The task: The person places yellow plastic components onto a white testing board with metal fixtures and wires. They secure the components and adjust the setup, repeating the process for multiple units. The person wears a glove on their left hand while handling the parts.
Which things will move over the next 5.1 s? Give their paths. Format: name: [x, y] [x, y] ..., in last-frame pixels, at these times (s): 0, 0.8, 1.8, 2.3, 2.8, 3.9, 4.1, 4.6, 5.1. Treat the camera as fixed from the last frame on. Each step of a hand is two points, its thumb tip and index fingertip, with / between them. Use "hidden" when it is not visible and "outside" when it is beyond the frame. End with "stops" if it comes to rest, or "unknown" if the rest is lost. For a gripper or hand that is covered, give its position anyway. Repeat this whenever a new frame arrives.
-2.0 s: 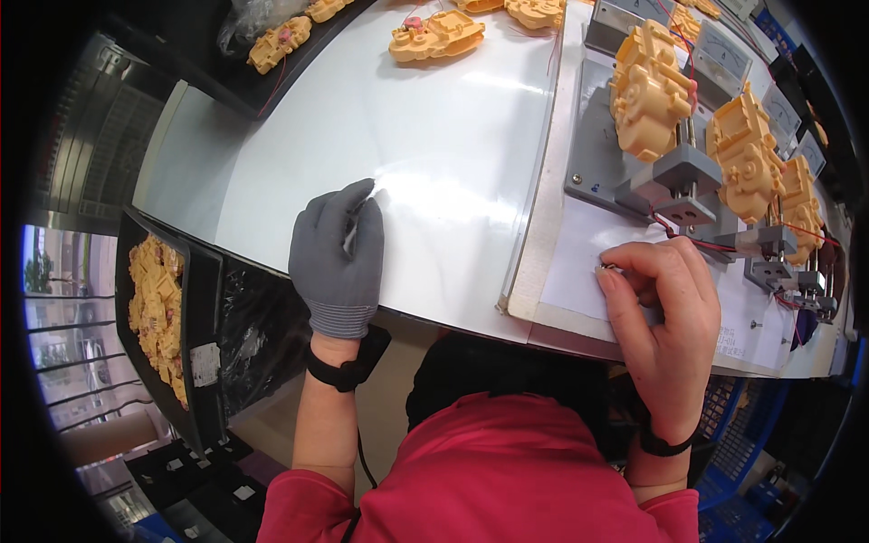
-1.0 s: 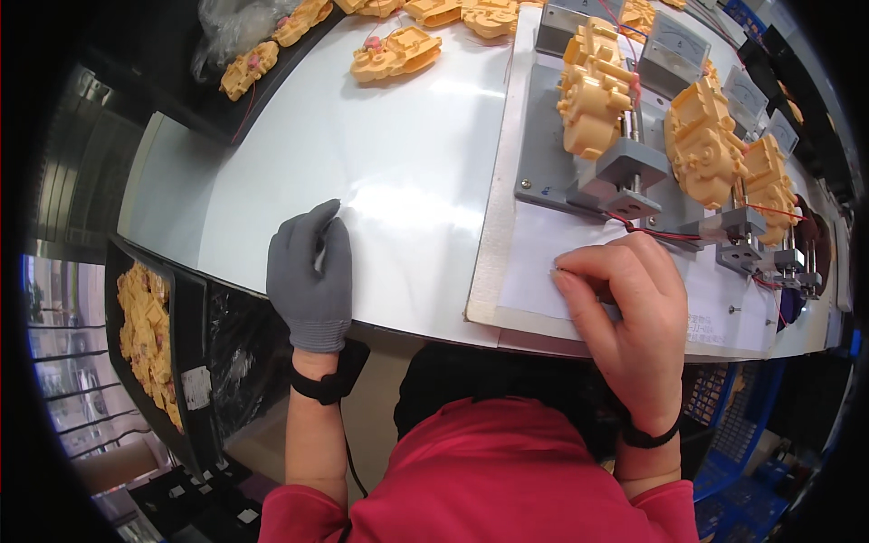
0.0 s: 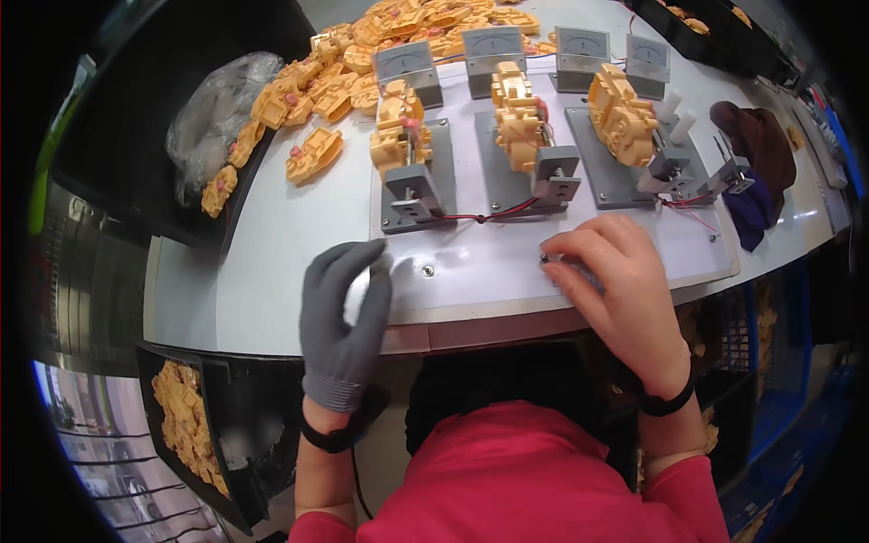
left hand: [379, 284]/[374, 250] [437, 282]/[428, 263] [461, 282]/[442, 262] [462, 289]/[450, 269] [461, 286]/[443, 253] [432, 296]/[414, 254] [401, 288]/[391, 257] [399, 289]/[395, 265] [380, 280]/[373, 251]
right hand: [557, 266]/[561, 249] [457, 267]/[457, 165] [485, 260]/[508, 163] [502, 252]/[527, 157] [489, 260]/[520, 164] [431, 259]/[431, 183] [411, 260]/[411, 186] [413, 264]/[413, 194] [407, 262]/[409, 185]

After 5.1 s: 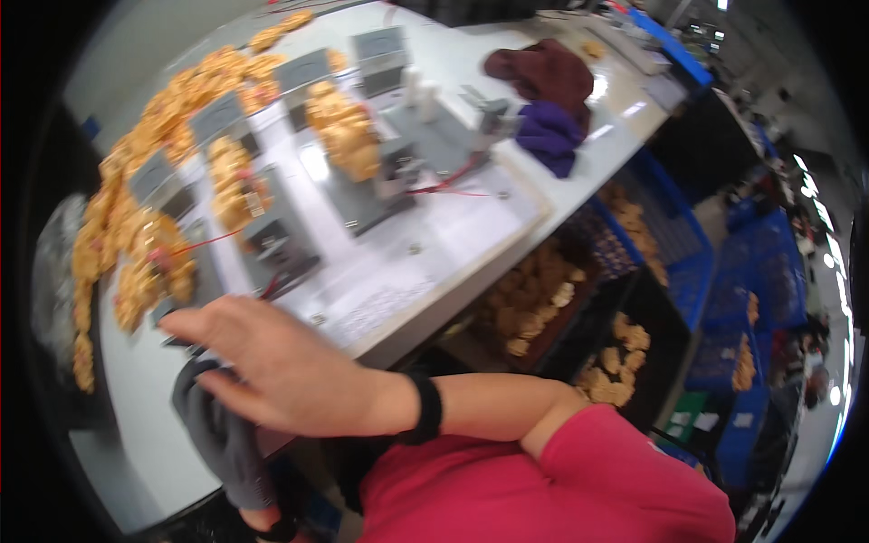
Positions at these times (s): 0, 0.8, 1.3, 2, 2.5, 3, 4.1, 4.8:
yellow plastic gearbox: [162, 261] [162, 261] [162, 261] [164, 240] hidden hidden hidden hidden
left hand: [224, 392]/[206, 368] [227, 388]/[209, 365] [241, 385]/[223, 365] [170, 234]/[145, 182] unknown
right hand: [215, 379]/[173, 316] [211, 382]/[169, 317] [219, 378]/[174, 320] [218, 407]/[186, 354] [219, 389]/[177, 323] [326, 330]/[307, 304] [382, 301]/[371, 285] [354, 282]/[356, 274]

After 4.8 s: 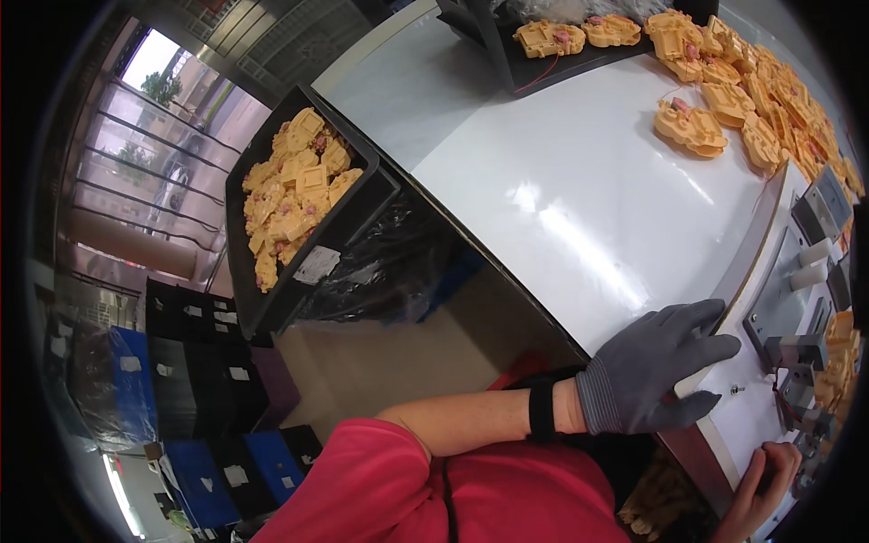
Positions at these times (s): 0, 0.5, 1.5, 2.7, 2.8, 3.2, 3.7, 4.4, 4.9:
yellow plastic gearbox: [838, 356] [838, 356] [838, 356] [838, 356] [838, 356] [838, 356] [814, 336] [768, 502] outside
right hand: [762, 447]/[766, 447] [762, 446]/[764, 449] [764, 455]/[766, 454] [772, 442]/[773, 443] [776, 446]/[779, 444] [778, 435]/[825, 408] [771, 441]/[801, 426] outside/[767, 481] outside

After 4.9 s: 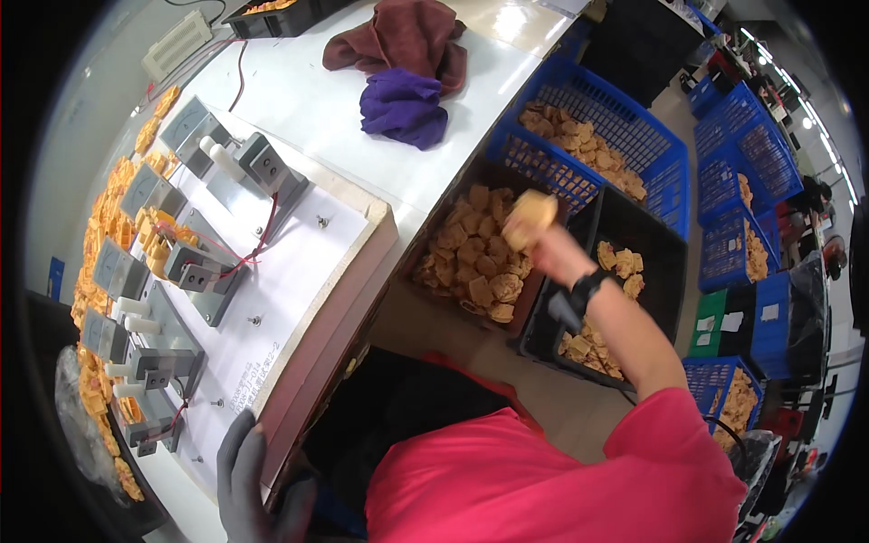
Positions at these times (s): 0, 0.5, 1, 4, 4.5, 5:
left hand: [293, 479]/[262, 434] [218, 510]/[197, 494] [229, 499]/[217, 477] [232, 471]/[214, 458] [226, 465]/[208, 455] [227, 455]/[210, 449]
right hand: [529, 221]/[519, 223] [548, 155]/[538, 155] [283, 315]/[273, 303] [337, 242]/[328, 237] unknown

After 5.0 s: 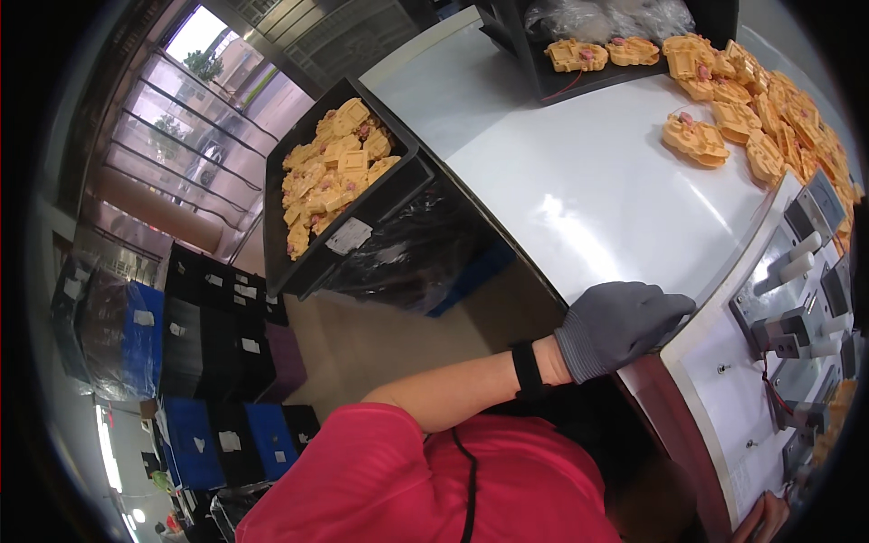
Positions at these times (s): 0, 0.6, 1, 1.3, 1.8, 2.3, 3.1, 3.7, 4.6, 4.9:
left hand: [672, 324]/[686, 304] [667, 327]/[682, 303] [648, 340]/[660, 294] [648, 328]/[652, 285] [642, 323]/[651, 286] [635, 324]/[635, 280] [638, 327]/[635, 281] [636, 324]/[638, 280] [640, 324]/[642, 271] [639, 321]/[639, 267]
right hand: [763, 494]/[770, 492] [762, 498]/[768, 495] [743, 504]/[757, 498] [740, 504]/[755, 500] [741, 503]/[755, 497] [747, 501]/[757, 498] stops

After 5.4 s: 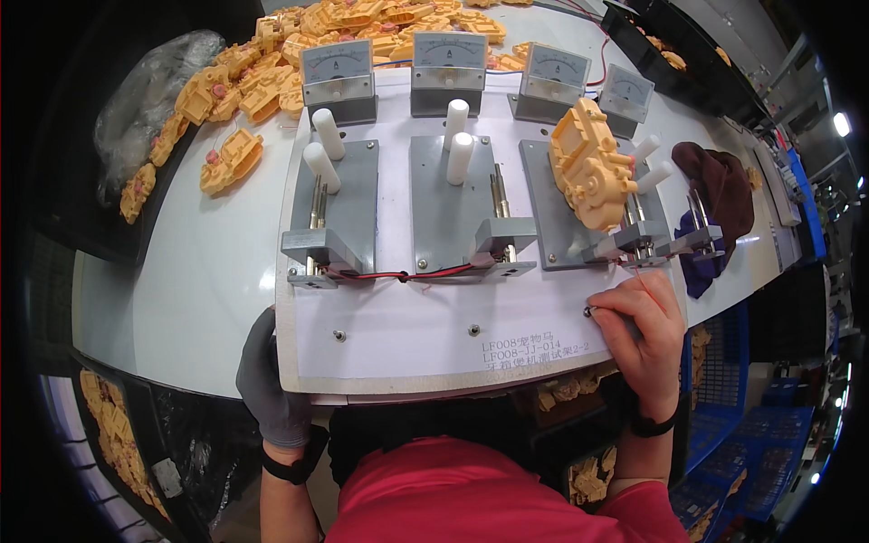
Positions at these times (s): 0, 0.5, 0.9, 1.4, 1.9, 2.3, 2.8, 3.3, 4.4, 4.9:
yellow plastic gearbox: [591, 164] [591, 164] [591, 164] [591, 164] [591, 164] [591, 164] [591, 164] [547, 147] hidden hidden
left hand: [295, 350]/[267, 308] [312, 334]/[291, 300] [310, 334]/[295, 302] [313, 333]/[294, 301] [312, 336]/[293, 303] [296, 351]/[269, 306] [500, 187]/[585, 106] [538, 167]/[565, 162] [217, 199]/[206, 153] [256, 184]/[233, 146]
right hand: [594, 314]/[601, 300] [631, 302]/[629, 290] [632, 292]/[632, 287] [635, 292]/[632, 286] [631, 292]/[629, 288] [596, 309]/[605, 300] [603, 265]/[634, 231] [569, 273]/[592, 239] [627, 447]/[631, 449] [568, 404]/[571, 376]

